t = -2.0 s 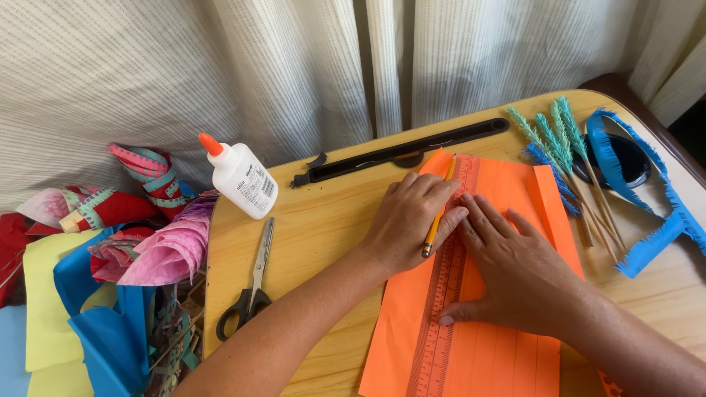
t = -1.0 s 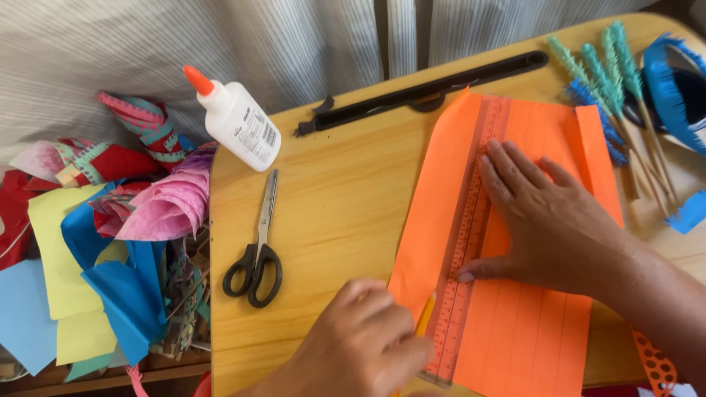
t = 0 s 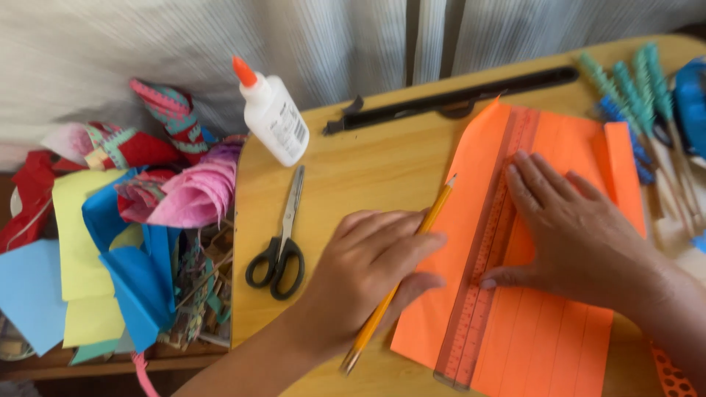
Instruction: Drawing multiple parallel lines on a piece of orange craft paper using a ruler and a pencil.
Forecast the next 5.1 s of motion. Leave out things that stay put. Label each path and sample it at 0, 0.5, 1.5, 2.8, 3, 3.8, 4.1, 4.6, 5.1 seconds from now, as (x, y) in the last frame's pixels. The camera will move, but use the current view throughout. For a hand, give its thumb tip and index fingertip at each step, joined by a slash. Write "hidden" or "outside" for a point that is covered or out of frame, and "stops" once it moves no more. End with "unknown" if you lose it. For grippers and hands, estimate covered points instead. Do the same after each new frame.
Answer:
yellow pencil: (399, 276) (442, 202) (449, 205) (455, 201) stops
left hand: (441, 280)/(439, 245) (452, 214)/(463, 187) (459, 214)/(471, 188) (478, 233)/(472, 187) (477, 233)/(472, 187) (471, 226)/(480, 190) stops

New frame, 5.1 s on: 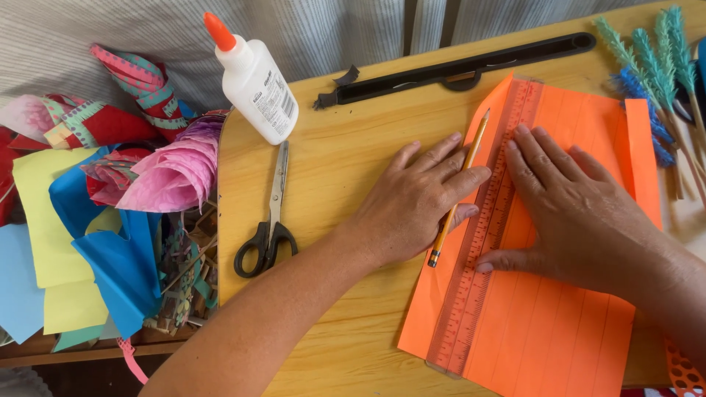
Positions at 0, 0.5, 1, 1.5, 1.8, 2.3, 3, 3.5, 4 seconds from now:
yellow pencil: (460, 189) (461, 185) (484, 127) (479, 132) (481, 139) (461, 251) (416, 392) (407, 271) (448, 186)
left hand: (473, 210)/(486, 172) (473, 206)/(486, 169) (520, 127)/(519, 87) (517, 125)/(516, 91) (519, 132)/(518, 95) (516, 260)/(489, 222) outside (445, 282)/(450, 232) (456, 211)/(476, 172)
right hand: (479, 264)/(507, 141) (472, 266)/(507, 141) (460, 267)/(509, 141) (460, 266)/(509, 140) (460, 265)/(508, 140) (467, 262)/(505, 141) (477, 262)/(508, 139) (474, 264)/(507, 140) (479, 274)/(511, 145)

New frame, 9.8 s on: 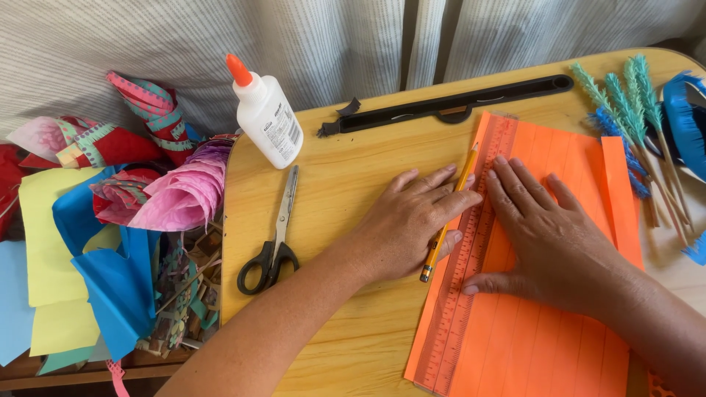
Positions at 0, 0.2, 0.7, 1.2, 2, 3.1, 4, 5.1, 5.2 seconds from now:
yellow pencil: (451, 213) (451, 214) (451, 213) (451, 212) (450, 211) (471, 169) (411, 383) (376, 210) (385, 195)
transparent red ruler: (468, 254) (467, 254) (469, 254) (469, 249) (467, 253) (465, 256) (467, 251) (492, 262) (491, 264)
left hand: (459, 239)/(477, 198) (458, 238)/(476, 198) (458, 237)/(477, 198) (459, 235)/(477, 195) (461, 234)/(479, 193) (501, 176)/(496, 142) outside (374, 241)/(322, 265) (380, 221)/(355, 222)
right hand: (462, 290)/(486, 170) (462, 291)/(486, 170) (463, 290)/(485, 170) (467, 284)/(485, 170) (461, 292)/(485, 170) (450, 290)/(486, 172) (460, 288)/(485, 170) (496, 289)/(504, 172) (497, 287)/(496, 177)

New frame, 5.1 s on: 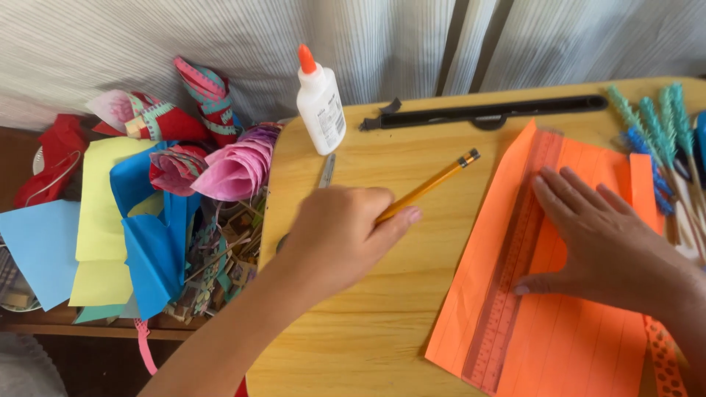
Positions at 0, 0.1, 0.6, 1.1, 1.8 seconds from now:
transparent red ruler: (515, 261) (514, 263) (517, 257) (495, 254) (509, 256)
orange craft paper sheet: (555, 270) (555, 270) (555, 263) (519, 227) (353, 39)
left hand: (414, 219)/(366, 236) (415, 209)/(392, 207) (488, 150)/(476, 160) (456, 87)/(454, 94) outside
right hand: (516, 289)/(535, 179) (517, 287)/(526, 183) (502, 288)/(501, 198) (498, 282)/(496, 196) (519, 257)/(514, 175)

